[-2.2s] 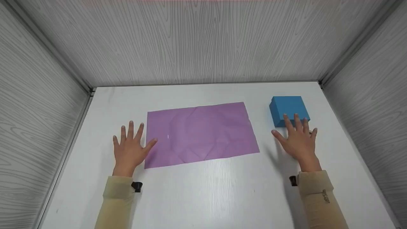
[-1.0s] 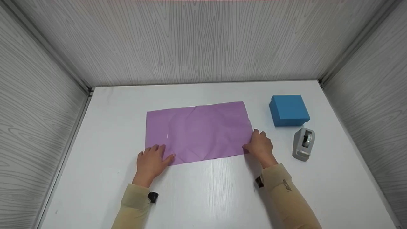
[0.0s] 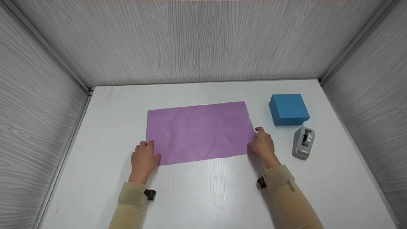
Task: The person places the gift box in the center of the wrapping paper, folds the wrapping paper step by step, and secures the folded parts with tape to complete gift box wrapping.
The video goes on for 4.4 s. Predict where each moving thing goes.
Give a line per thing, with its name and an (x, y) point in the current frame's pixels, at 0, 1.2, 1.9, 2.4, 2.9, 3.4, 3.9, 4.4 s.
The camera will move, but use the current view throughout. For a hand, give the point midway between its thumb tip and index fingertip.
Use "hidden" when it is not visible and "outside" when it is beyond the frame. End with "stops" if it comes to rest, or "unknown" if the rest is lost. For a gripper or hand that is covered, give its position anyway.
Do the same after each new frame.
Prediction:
purple and pink wrapping paper: (200, 133) (201, 135) (211, 151) (211, 154) stops
left hand: (154, 145) (147, 147) (157, 159) (157, 162) (169, 152) unknown
right hand: (252, 133) (251, 139) (261, 160) (262, 160) (249, 146) (249, 148) (250, 150) (263, 130)

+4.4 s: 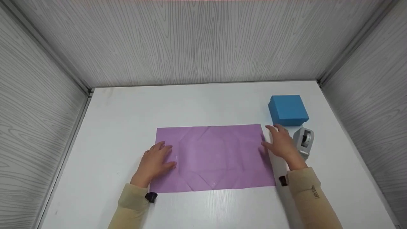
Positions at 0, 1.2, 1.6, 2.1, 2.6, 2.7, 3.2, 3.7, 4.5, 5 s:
blue gift box: (288, 110) (273, 104) (259, 104) (259, 105) (251, 105) (247, 105) (230, 108) (225, 107) (214, 129) (211, 144)
left hand: (171, 151) (203, 130) (211, 128) (215, 124) (213, 120) (212, 120) (212, 115) (208, 112) (197, 130) (192, 146)
right hand: (262, 131) (259, 111) (248, 109) (272, 102) (261, 105) (258, 105) (241, 106) (234, 106) (225, 131) (222, 148)

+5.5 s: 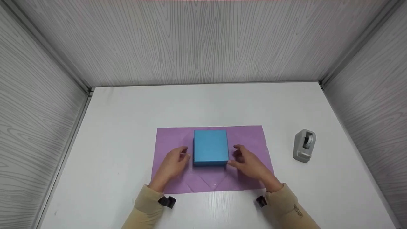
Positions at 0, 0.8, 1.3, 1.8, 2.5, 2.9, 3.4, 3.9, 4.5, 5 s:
purple and pink wrapping paper: (212, 158) (213, 149) (214, 145) stops
blue gift box: (211, 148) (213, 139) (213, 135) (214, 135) (215, 139) stops
left hand: (186, 149) (183, 150) (185, 137) (196, 132) (198, 137) (198, 137) (198, 137) (198, 138) (183, 154) (182, 158)
right hand: (228, 151) (245, 146) (236, 134) (227, 129) (229, 133) (229, 134) (228, 134) (228, 134) (261, 148) (267, 158)

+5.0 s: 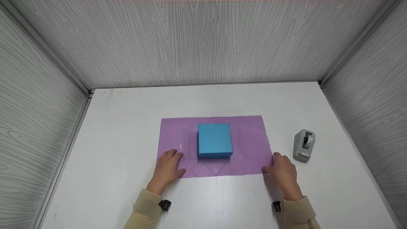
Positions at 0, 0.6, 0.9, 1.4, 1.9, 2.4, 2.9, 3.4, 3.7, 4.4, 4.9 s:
blue gift box: (215, 141) (215, 141) (215, 141) (215, 141) (215, 141) (215, 141) (215, 141) (215, 141) (203, 140) stops
left hand: (181, 159) (181, 159) (181, 159) (181, 159) (181, 159) (181, 155) (190, 141) (198, 137) stops
right hand: (267, 159) (266, 160) (268, 153) (265, 150) (257, 150) (240, 149) (223, 150) (214, 152) (209, 154) (207, 159) (220, 142)

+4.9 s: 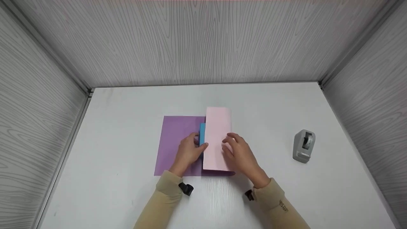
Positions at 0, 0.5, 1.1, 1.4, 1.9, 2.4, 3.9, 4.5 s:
left hand: (201, 135) (201, 136) (203, 136) (203, 135) (202, 135) (202, 134) (157, 162) (158, 163)
right hand: (220, 142) (222, 135) stops

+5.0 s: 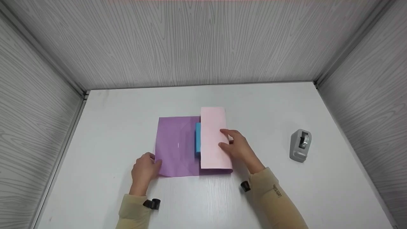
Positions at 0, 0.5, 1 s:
left hand: (155, 157) (155, 151) (161, 145)

